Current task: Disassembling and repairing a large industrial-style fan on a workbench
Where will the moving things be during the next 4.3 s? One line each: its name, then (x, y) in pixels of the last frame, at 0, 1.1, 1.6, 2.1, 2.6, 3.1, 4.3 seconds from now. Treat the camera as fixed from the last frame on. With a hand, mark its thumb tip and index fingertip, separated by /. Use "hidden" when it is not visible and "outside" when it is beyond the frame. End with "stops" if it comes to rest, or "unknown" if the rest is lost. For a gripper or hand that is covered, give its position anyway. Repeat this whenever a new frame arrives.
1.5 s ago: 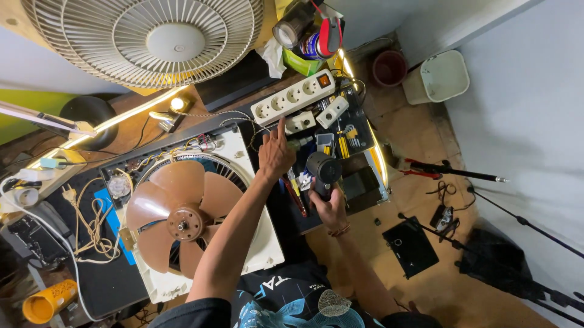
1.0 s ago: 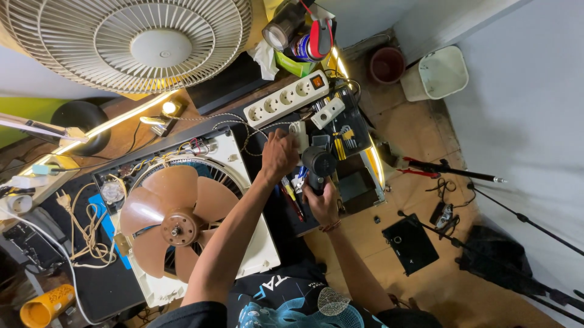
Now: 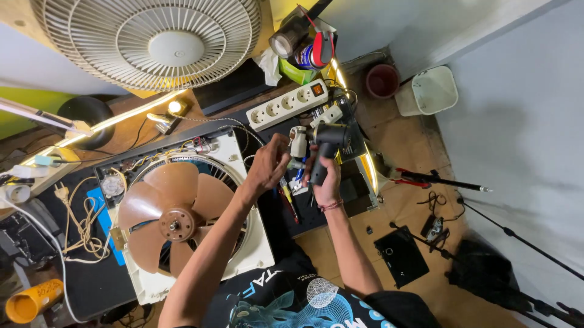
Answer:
black cordless drill: (326, 148) (325, 155) (325, 155) (329, 154) (330, 154) (325, 158) (337, 156)
left hand: (289, 155)/(290, 149) (311, 187)/(310, 182) (316, 185)/(314, 179) (307, 180)/(317, 177) (316, 178)/(317, 175) (312, 178)/(317, 182) (315, 181)/(320, 182)
right hand: (321, 157)/(308, 153) (337, 171)/(337, 164) (336, 167)/(336, 162) (339, 165)/(339, 170) (336, 167)/(337, 169) (333, 169)/(334, 170) (345, 177)/(342, 172)

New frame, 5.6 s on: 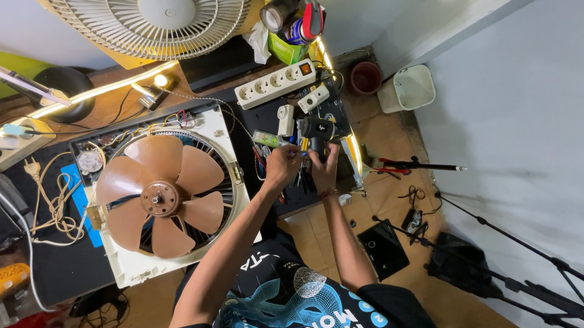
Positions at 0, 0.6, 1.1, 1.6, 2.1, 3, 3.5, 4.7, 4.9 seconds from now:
black cordless drill: (317, 135) (307, 128) stops
white box fan with brown blades: (161, 199) (161, 199) (161, 199) (161, 199) (148, 201) (138, 206) stops
left hand: (302, 155)/(300, 148) (284, 155)/(288, 148) (278, 159)/(280, 147) (173, 192)/(174, 181) (92, 242)/(89, 235) (72, 250)/(70, 240) (78, 248)/(76, 237) (86, 245)/(82, 236) (88, 246)/(82, 237)
right hand: (310, 150)/(321, 147) (303, 145)/(316, 136) (308, 151)/(322, 139) (235, 199)/(230, 187) (190, 211)/(184, 209) (186, 219)/(181, 213) (192, 224)/(188, 218) (196, 224)/(194, 220) (199, 220)/(195, 215)

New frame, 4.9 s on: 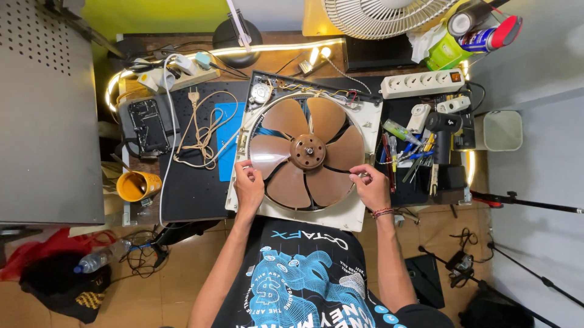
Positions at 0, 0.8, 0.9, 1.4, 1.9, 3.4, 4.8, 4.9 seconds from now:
screwdriver with yellow and clear handle: (393, 153) (393, 153) (393, 153) (393, 153) (393, 153) (372, 185) (315, 184) (317, 183)
left hand: (255, 173)/(250, 164) (256, 175)/(251, 169) (257, 175)/(251, 168) (257, 177)/(248, 165) (283, 174)/(284, 165) (330, 189)/(335, 180) (308, 163)/(314, 168) (308, 164)/(315, 168)
right hand: (353, 179)/(351, 173) (353, 174)/(350, 169) (353, 174)/(351, 169) (355, 171)/(353, 166) (389, 179)/(392, 177) (395, 175)/(392, 181) (326, 192)/(321, 181) (321, 191)/(320, 175)

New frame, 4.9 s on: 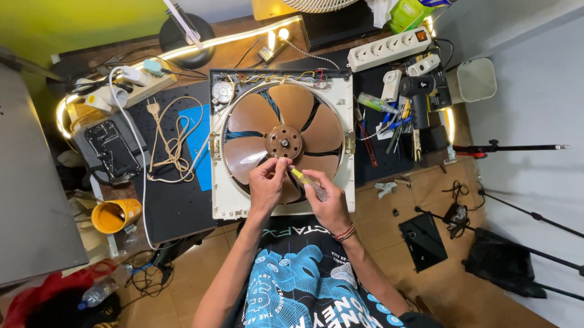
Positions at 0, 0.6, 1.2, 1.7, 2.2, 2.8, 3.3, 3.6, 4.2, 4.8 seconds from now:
screwdriver with yellow and clear handle: (299, 176) (291, 179) (348, 161) (370, 155) (375, 147) (380, 146) (384, 143) (384, 143) (371, 151) (358, 154)
left hand: (284, 160)/(292, 163) (283, 167)/(284, 159) (343, 149)/(340, 143) (363, 145)/(359, 139) (367, 136)/(363, 131) (375, 135)/(370, 131) (381, 132)/(376, 128) (381, 132)/(377, 127) (367, 142)/(364, 136) (350, 143)/(347, 137)
right hand: (304, 185)/(300, 169) (296, 177)/(293, 169) (349, 82)/(346, 75) (332, 79)/(329, 71) (332, 80)/(334, 69) (334, 78)/(334, 73) (334, 77)/(332, 71) (332, 73)/(330, 68) (334, 70)/(331, 65) (342, 86)/(338, 73)

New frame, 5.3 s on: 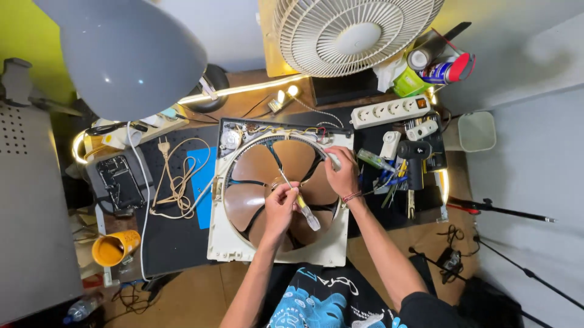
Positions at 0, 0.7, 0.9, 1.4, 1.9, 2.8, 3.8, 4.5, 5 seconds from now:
screwdriver with yellow and clear handle: (301, 203) (245, 212) (256, 198) (264, 195) (271, 196) (236, 174) (239, 171) stops
left hand: (297, 190)/(298, 184) (260, 190)/(267, 185) (274, 177)/(267, 165) (285, 181)/(274, 160) (291, 184)/(280, 162) (252, 154)/(246, 145) (254, 161)/(251, 147) (259, 160)/(262, 145) (256, 160)/(255, 144)
right hand: (328, 159)/(324, 151) (304, 143)/(301, 138) (293, 145)/(292, 143) (299, 149)/(303, 147) (308, 154)/(314, 153) (314, 160)/(316, 156) (331, 191)/(335, 191) (331, 198)/(336, 196) (307, 141)/(307, 138)

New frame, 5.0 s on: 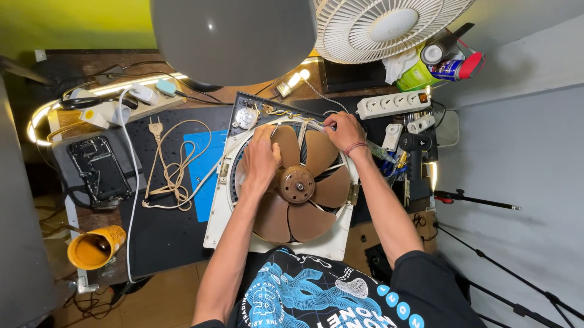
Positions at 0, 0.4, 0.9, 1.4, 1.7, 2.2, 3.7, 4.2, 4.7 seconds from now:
screwdriver with yellow and clear handle: (262, 157) (266, 154) (271, 155) (317, 177) (371, 179) (401, 203) (406, 211) stops
small blue-handled tool: hidden hidden hidden hidden hidden hidden (418, 187) (410, 186) (432, 197)
left hand: (276, 148)/(276, 131) (283, 140)/(280, 129) (282, 147)/(283, 142) (322, 157)/(324, 154) (364, 174)/(360, 160) (387, 211)/(384, 199) (412, 228)/(413, 217) (407, 200)/(407, 183) (423, 194)/(425, 181)
right hand: (326, 131)/(326, 127) (327, 126)/(327, 124) (329, 124)/(331, 120) (314, 182)/(315, 169) (365, 186)/(369, 179) (396, 206)/(395, 206) (417, 190)/(418, 187) (406, 188)/(409, 184) (426, 194)/(424, 196)

